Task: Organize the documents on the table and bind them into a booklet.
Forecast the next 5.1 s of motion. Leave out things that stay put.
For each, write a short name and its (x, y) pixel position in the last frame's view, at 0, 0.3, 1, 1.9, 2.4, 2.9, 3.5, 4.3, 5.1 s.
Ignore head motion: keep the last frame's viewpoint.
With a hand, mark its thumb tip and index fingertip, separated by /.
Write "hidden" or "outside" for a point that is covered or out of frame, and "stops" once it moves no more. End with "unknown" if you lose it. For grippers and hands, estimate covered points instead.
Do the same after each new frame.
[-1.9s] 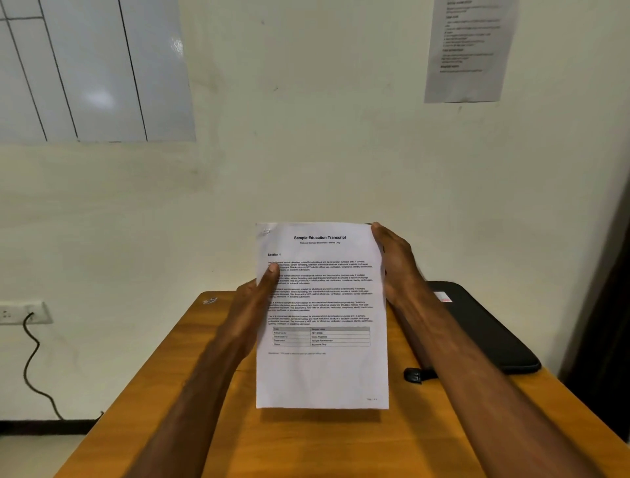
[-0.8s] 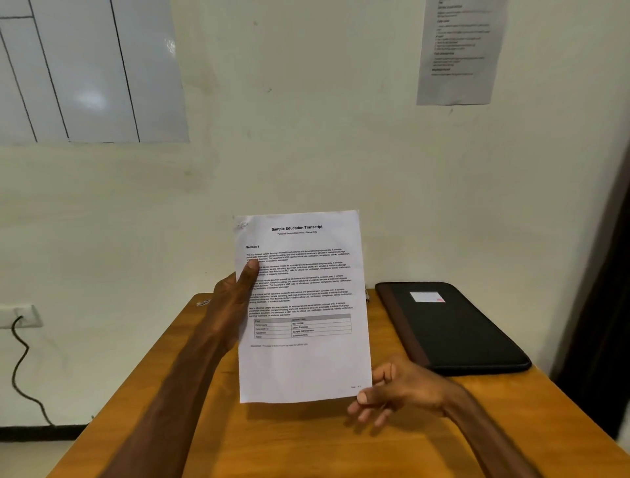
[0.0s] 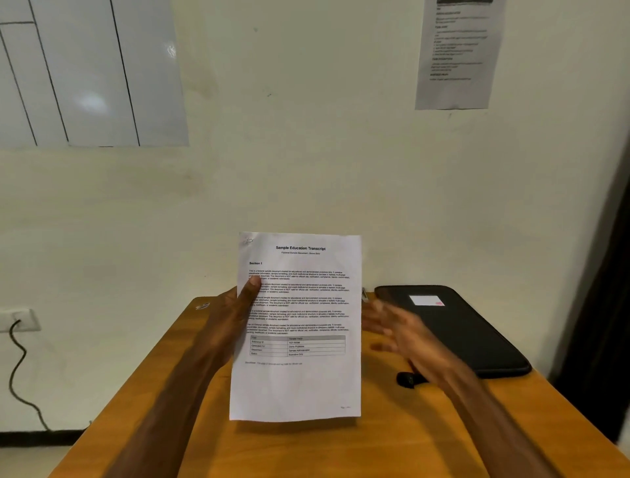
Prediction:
stack of printed white documents: (298, 324) (306, 329) (313, 333) (315, 327) (312, 331) (308, 331) (283, 330) (285, 340) (283, 340)
small blue and silver stapler: hidden hidden hidden hidden hidden hidden (365, 295) (361, 294) (365, 311)
left hand: (259, 281)/(274, 292) (268, 285)/(283, 293) (269, 291)/(286, 297) (262, 247)/(265, 264) (252, 255)/(256, 251) (262, 270)/(273, 281) (275, 261)/(273, 278) (317, 300)/(308, 307) (318, 303)/(306, 311)
right hand: (372, 307)/(358, 302) (357, 236)/(353, 251) (361, 248)/(356, 252) (360, 247)/(357, 253) (358, 248)/(355, 255) (356, 251)/(353, 256) (355, 304)/(349, 306) (363, 298)/(368, 304) (359, 307)/(360, 312)

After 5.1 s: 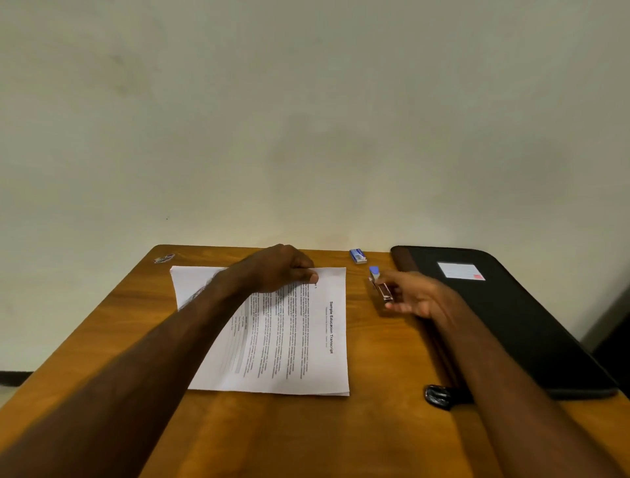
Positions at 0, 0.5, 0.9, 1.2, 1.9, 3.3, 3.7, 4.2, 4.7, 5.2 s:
stack of printed white documents: (264, 327) (230, 356) (205, 385) (201, 392) (199, 392) (213, 387) (213, 379) (271, 329) (275, 307) (276, 315)
small blue and silver stapler: (381, 285) (414, 322) (399, 314) (381, 305) (370, 307) (376, 311) (369, 309) (445, 270) (407, 327) (396, 331)
left hand: (317, 275)/(299, 286) (310, 284)/(293, 301) (304, 286)/(282, 311) (306, 290)/(285, 314) (310, 289)/(290, 318) (319, 303)/(303, 322) (316, 288)/(293, 307) (280, 193)/(271, 231) (222, 198)/(235, 227) (221, 219)/(235, 240)
right hand: (374, 280)/(374, 285) (417, 289)/(383, 313) (371, 336)/(375, 305) (348, 327)/(359, 274) (335, 327)/(354, 304) (346, 324)/(368, 329) (345, 323)/(368, 323) (430, 267)/(421, 279) (396, 335)/(412, 327) (391, 340)/(401, 328)

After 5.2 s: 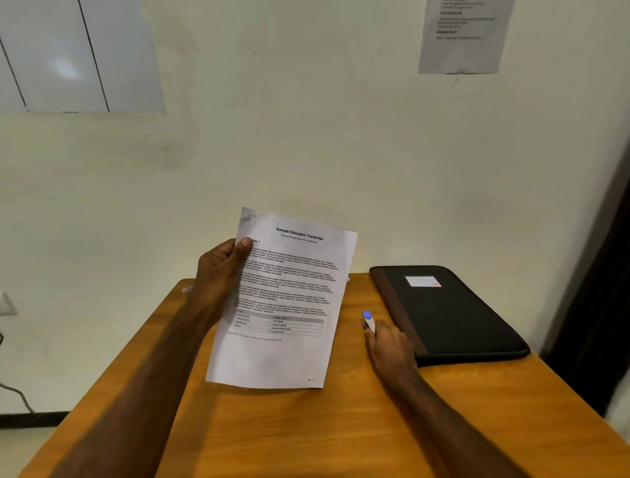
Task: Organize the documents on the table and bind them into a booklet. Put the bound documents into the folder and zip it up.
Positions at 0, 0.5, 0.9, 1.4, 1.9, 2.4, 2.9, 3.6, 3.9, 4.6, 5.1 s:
stack of printed white documents: (283, 299) (284, 303) (286, 304) (293, 299) (290, 278) (288, 278) (285, 288) (288, 326) (294, 311) (305, 378) (302, 388)
small blue and silver stapler: (370, 322) (359, 327) (369, 324) (369, 312) (362, 285) (358, 276) stops
left hand: (250, 242)/(257, 255) (249, 246)/(257, 256) (252, 247)/(261, 259) (258, 245)/(266, 256) (254, 235)/(260, 248) (251, 241)/(258, 251) (249, 248)/(259, 255) (225, 273)/(245, 277) (233, 302)/(248, 297) (254, 357)/(260, 363) (246, 369)/(246, 363)
right hand: (367, 329)/(375, 322) (360, 335)/(367, 333) (374, 326)/(377, 336) (367, 324)/(374, 323) (360, 293)/(367, 292) (355, 280)/(364, 283) (356, 276)/(345, 294) (337, 301)/(335, 290) (349, 293)/(344, 286) (344, 339)/(341, 338) (346, 351)/(348, 358)

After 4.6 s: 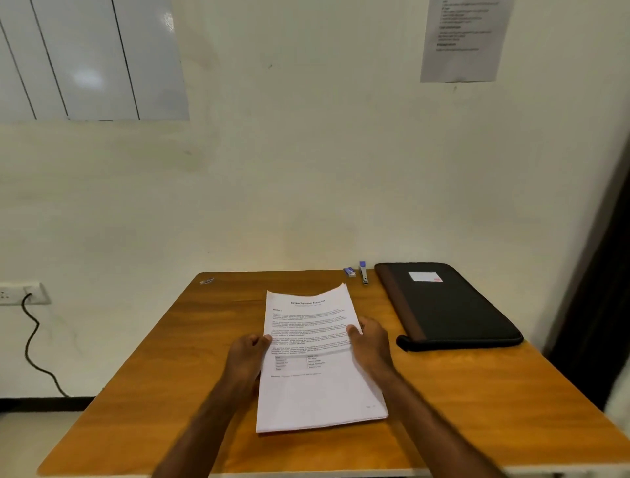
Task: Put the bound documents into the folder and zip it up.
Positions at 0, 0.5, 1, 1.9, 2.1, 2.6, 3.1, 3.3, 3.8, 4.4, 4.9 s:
stack of printed white documents: (314, 355) (312, 364) (310, 370) stops
black zip folder with brown spine: (443, 303) (443, 303) (443, 303) (451, 312) (451, 309) (414, 271) (407, 292) (409, 291) (413, 295) (413, 298) (410, 300)
left hand: (268, 337)/(273, 343) (261, 350)/(260, 344) (341, 316)/(335, 308) (425, 327)/(411, 324) (420, 338)/(410, 321) (364, 339)/(357, 308) (365, 303)/(355, 279) (358, 225)/(343, 197) (360, 217)/(343, 184) (361, 222)/(343, 186) (361, 223)/(347, 188)
right hand: (349, 324)/(347, 323) (351, 335)/(353, 342) (484, 312)/(493, 314) (508, 345)/(528, 336) (512, 336)/(515, 341) (475, 310)/(473, 300) (470, 328)/(463, 317) (480, 306)/(469, 308) (374, 164)/(378, 185) (353, 172)/(357, 186) (365, 172)/(376, 182)

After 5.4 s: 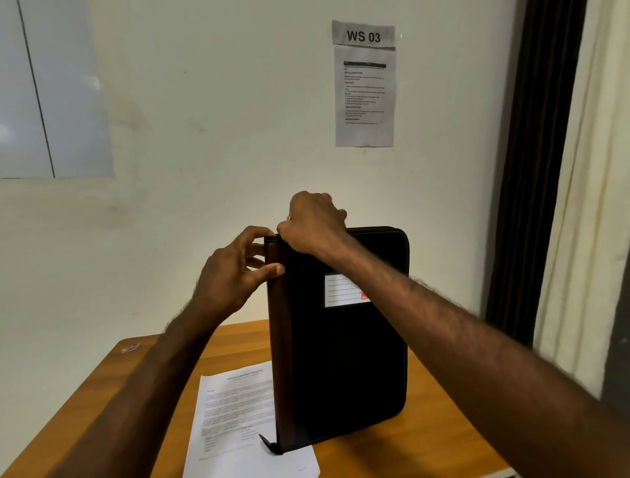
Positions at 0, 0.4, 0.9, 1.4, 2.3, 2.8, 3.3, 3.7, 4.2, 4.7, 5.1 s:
black zip folder with brown spine: (339, 335) (336, 335) (336, 334) (337, 331) (311, 306) (251, 283) (265, 295) (266, 294) (258, 292) (259, 303) (309, 323)
left hand: (282, 266)/(271, 235) (281, 267)/(268, 236) (281, 267)/(272, 237) (282, 270)/(272, 239) (284, 348)/(276, 346) (246, 323)/(244, 323) (252, 330)/(251, 331) (251, 332)/(251, 331) (250, 324)/(254, 325) (252, 328)/(257, 333) (284, 335)/(284, 340)
right hand: (287, 223)/(293, 222) (290, 221)/(301, 229) (397, 228)/(406, 229) (410, 278)/(408, 281) (392, 303)/(390, 309) (369, 323)/(368, 329) (368, 349)/(368, 356) (358, 364)/(359, 369) (309, 401)/(309, 410) (300, 423)/(301, 434) (414, 351)/(393, 354)

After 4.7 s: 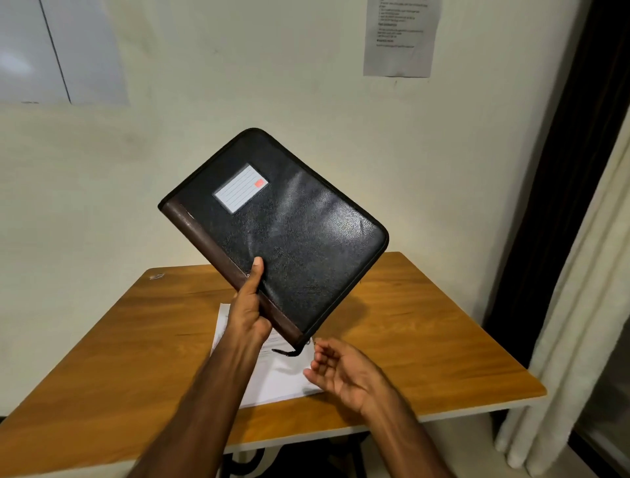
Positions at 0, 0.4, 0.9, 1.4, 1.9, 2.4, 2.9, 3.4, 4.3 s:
stack of printed white documents: (271, 359) (271, 359) (271, 359) (271, 359) (271, 359) (271, 359) (258, 345) (259, 344) (204, 319)
black zip folder with brown spine: (275, 235) (323, 257) (398, 323) (396, 321) (394, 321) (389, 298) (363, 297) (373, 300) (347, 316)
left hand: (266, 258)/(272, 264) (297, 267)/(298, 273) (357, 315)/(353, 326) (360, 342)/(348, 330) (365, 349)/(357, 347) (357, 346)/(347, 349) (247, 332)/(206, 330) (245, 343)/(227, 335) (181, 299)/(187, 297)
right hand: (310, 345)/(310, 354) (427, 289)/(405, 292) (468, 334)/(473, 332) (457, 335)/(467, 346) (451, 332)/(464, 342) (429, 284)/(461, 263) (377, 291)/(397, 268) (411, 276)/(412, 282) (313, 314)/(325, 281)

